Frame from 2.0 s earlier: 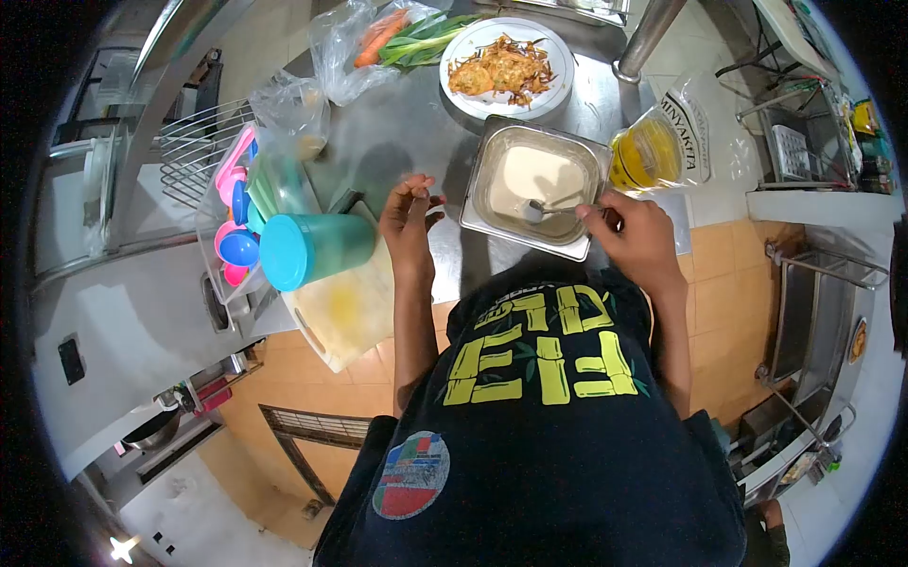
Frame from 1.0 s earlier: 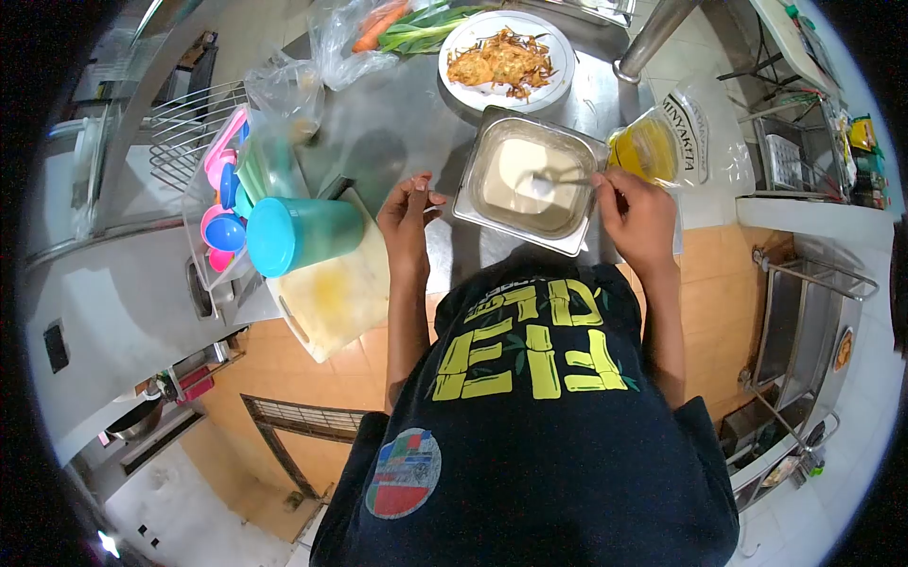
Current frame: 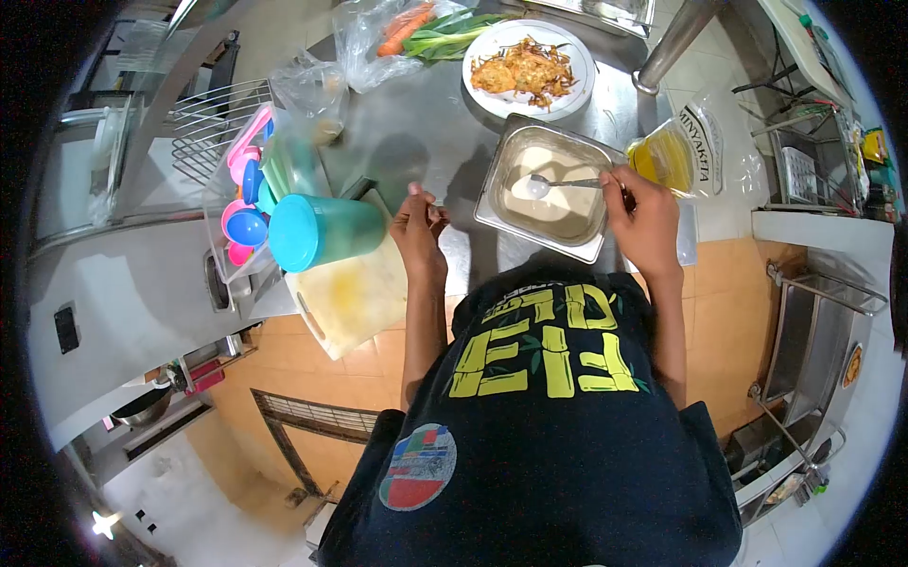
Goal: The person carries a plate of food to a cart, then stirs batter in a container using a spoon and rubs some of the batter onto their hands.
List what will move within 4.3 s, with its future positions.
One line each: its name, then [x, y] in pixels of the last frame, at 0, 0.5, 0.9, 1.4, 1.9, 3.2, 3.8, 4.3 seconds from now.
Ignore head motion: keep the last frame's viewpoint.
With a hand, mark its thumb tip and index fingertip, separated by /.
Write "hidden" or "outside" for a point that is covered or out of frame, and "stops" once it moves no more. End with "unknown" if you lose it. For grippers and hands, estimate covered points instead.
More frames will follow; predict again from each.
square steel batter container: [550, 187] [550, 187] [550, 187] [550, 187] [550, 187] [511, 261] [505, 241] [506, 233]
metal spoon: [563, 184] [573, 185] [573, 186] [573, 190] [571, 192] [517, 227] [510, 211] [508, 196]
left hand: [416, 191]/[434, 191] [430, 182]/[426, 178] [432, 192]/[441, 189] [440, 185]/[444, 186] [438, 174]/[442, 171] [448, 285]/[454, 279] [444, 268]/[455, 265] [415, 266]/[416, 248]
right hand: [606, 179]/[610, 190] [615, 184]/[618, 192] [616, 183]/[618, 190] [613, 187]/[616, 195] [614, 185]/[615, 195] [570, 216]/[569, 234] [557, 190]/[561, 210] [550, 166]/[555, 184]

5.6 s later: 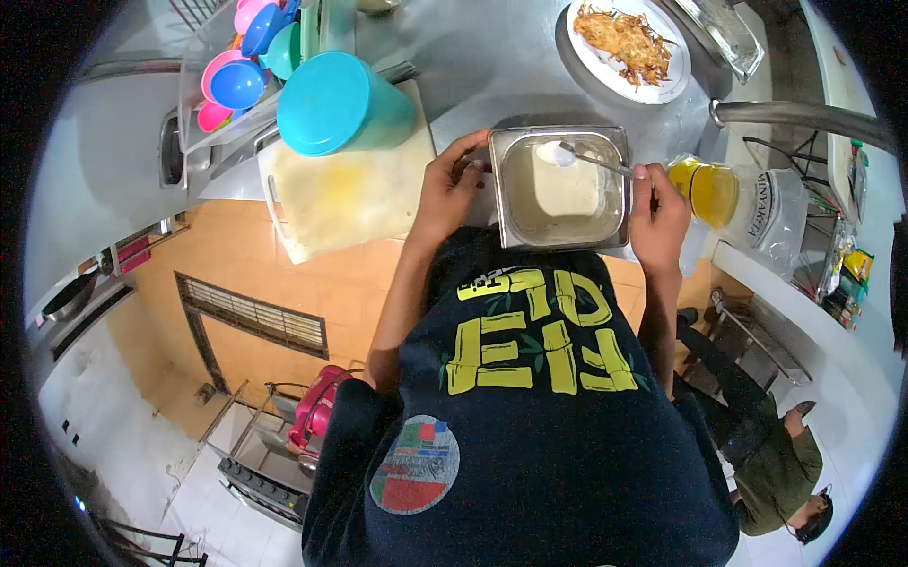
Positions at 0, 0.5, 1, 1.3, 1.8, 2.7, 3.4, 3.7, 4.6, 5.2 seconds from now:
square steel batter container: [560, 187] [564, 185] [565, 183] [567, 179] [569, 179] [568, 168] stops
metal spoon: [592, 162] [580, 169] [565, 196] [572, 185] [586, 160] [575, 162] [582, 143] [578, 141] [568, 144] [577, 153]
left hand: [477, 166]/[487, 133] [487, 146]/[497, 126] [490, 136]/[502, 134] [499, 121]/[507, 127] [484, 116]/[503, 123] [511, 145]/[512, 154] [482, 117]/[494, 133] [481, 121]/[498, 107] [472, 131]/[481, 129] [486, 127]/[481, 117]
right hand: [633, 170]/[634, 181] [625, 171]/[628, 179] [609, 189]/[615, 199] [622, 180]/[625, 192] [628, 165]/[633, 182] [616, 148]/[622, 159] [623, 137]/[630, 151] [620, 133]/[627, 152] [611, 136]/[621, 150] [624, 150]/[631, 166]

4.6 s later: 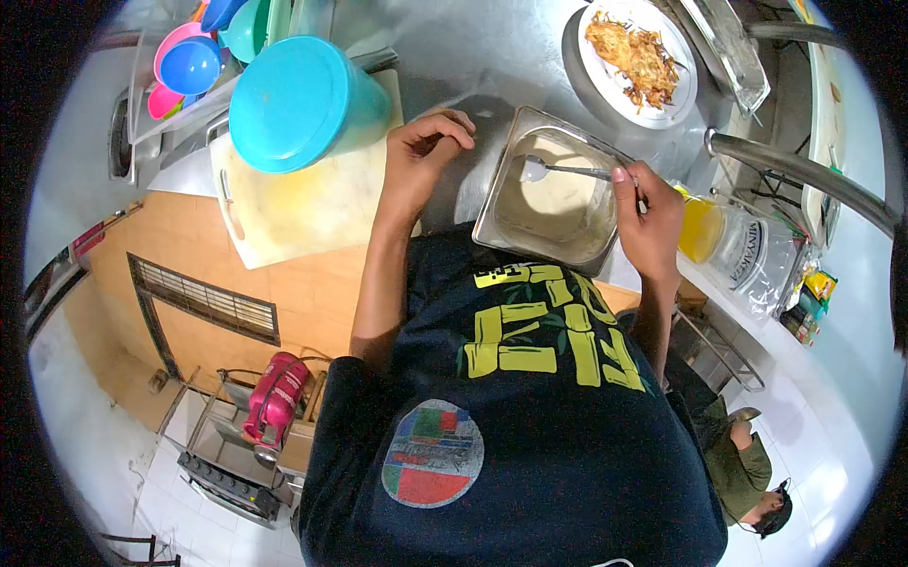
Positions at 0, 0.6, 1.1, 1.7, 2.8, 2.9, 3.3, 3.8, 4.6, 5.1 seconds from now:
metal spoon: [567, 170] [575, 180] [572, 181] [585, 169] [584, 172] [584, 171] [583, 167] [585, 168] stops
left hand: [459, 142]/[471, 141] [478, 140]/[476, 130] [465, 122]/[482, 124] [470, 129]/[460, 130] [476, 127]/[466, 129] stops
right hand: [617, 171]/[623, 185] [626, 186]/[629, 201] [617, 185]/[622, 200] [640, 183]/[639, 204] [637, 182]/[635, 213] [638, 182]/[636, 214] [637, 180]/[633, 206] [641, 181]/[634, 208] [636, 176]/[631, 199] [635, 178]/[631, 192]

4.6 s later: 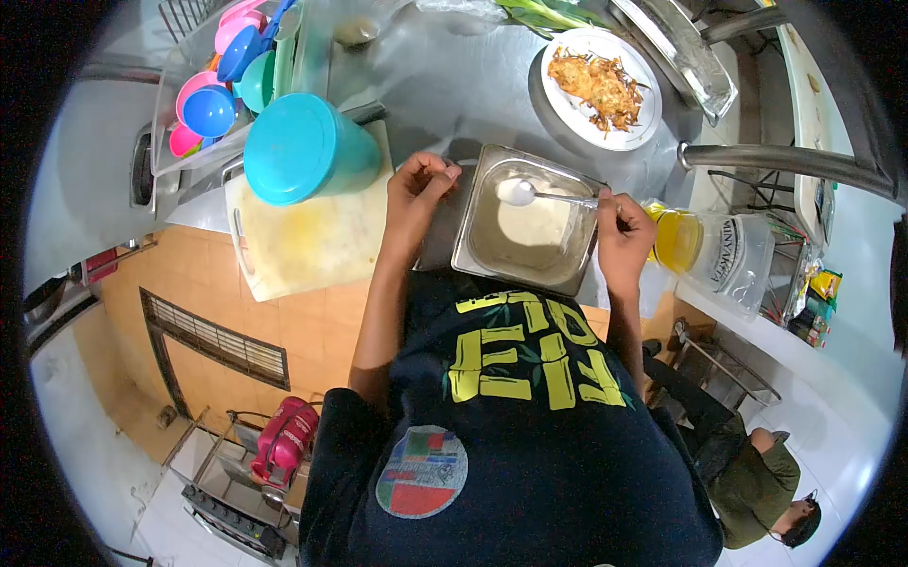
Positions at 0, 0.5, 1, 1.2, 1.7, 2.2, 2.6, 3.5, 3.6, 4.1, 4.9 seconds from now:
metal spoon: [555, 197] [558, 194] [560, 202] [566, 202] [546, 216] [548, 220] [548, 216] [550, 206] [547, 214] [562, 200] [550, 196]
left hand: [456, 173]/[445, 175] [453, 171]/[443, 173] [431, 164]/[447, 167] [440, 174]/[447, 175] [410, 176]/[423, 178] [434, 189]/[436, 190] [438, 170]/[452, 169] [449, 172]/[449, 184] [446, 166]/[446, 180] [489, 150]/[501, 135] [450, 209]/[456, 196]

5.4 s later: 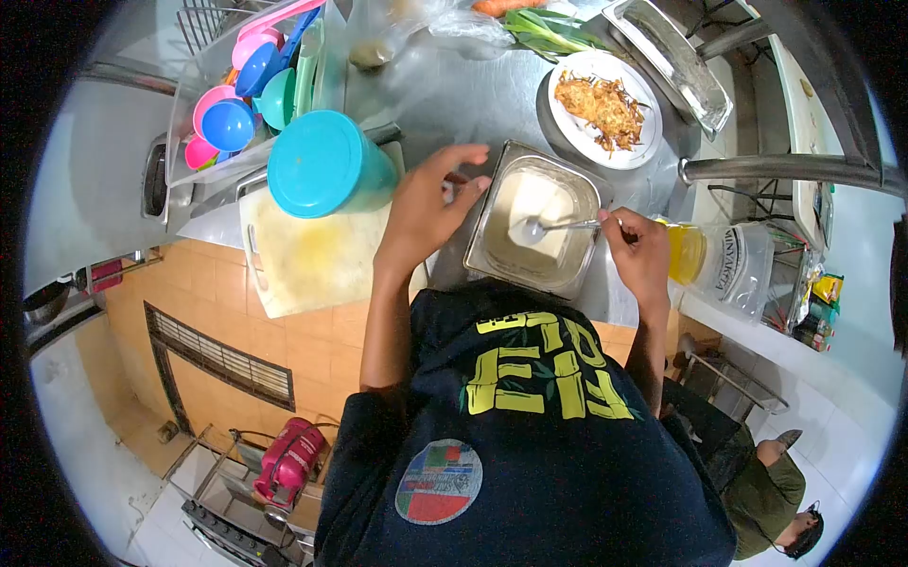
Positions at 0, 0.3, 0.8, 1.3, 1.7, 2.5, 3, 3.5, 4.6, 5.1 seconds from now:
metal spoon: [563, 225] [565, 210] [576, 200] [563, 207] [556, 202] [564, 214] [570, 200] [561, 208] stops
left hand: [485, 181]/[483, 154] [522, 155]/[526, 129] [496, 166]/[496, 148] [466, 183]/[466, 178] [462, 190]/[463, 184] [464, 216]/[455, 218] [451, 195]/[457, 189] [458, 196]/[474, 189] [465, 184]/[466, 177] [449, 182]/[444, 173]

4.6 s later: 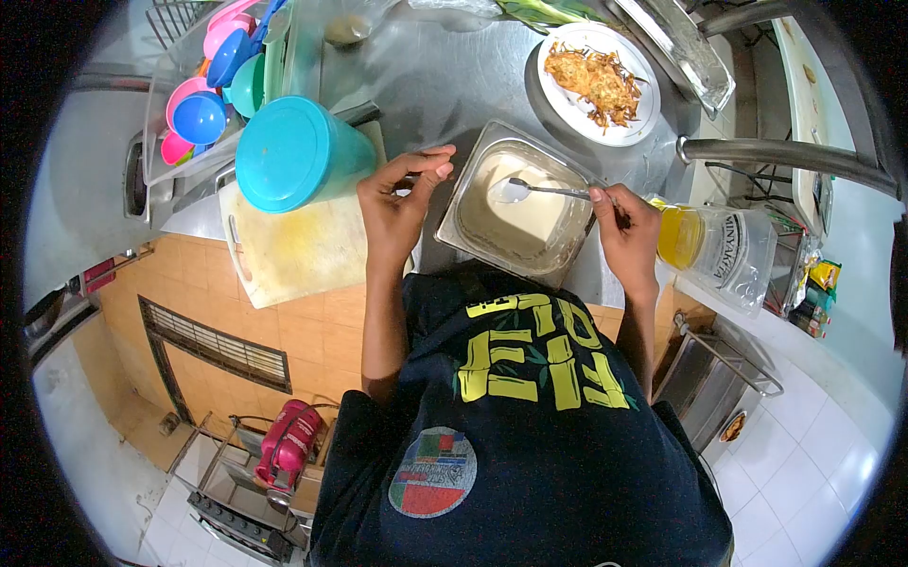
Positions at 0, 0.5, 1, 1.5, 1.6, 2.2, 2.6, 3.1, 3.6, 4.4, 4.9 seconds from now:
left hand: [445, 165]/[446, 158] [428, 163]/[423, 154] [422, 166]/[424, 153] [436, 158]/[437, 157] [441, 165]/[439, 163] [438, 182]/[440, 172] [441, 188]/[448, 179] [461, 187]/[465, 172] [467, 210]/[456, 215] [430, 183]/[424, 215] [400, 167]/[424, 178]
right hand: [593, 192]/[602, 208] [595, 187]/[600, 202] [599, 192]/[605, 210] [595, 196]/[598, 210] [586, 196]/[590, 208] [584, 194]/[584, 211] [597, 194]/[596, 217] [590, 199]/[590, 224] [592, 205]/[591, 225] [602, 201]/[595, 225] [632, 199]/[618, 223]

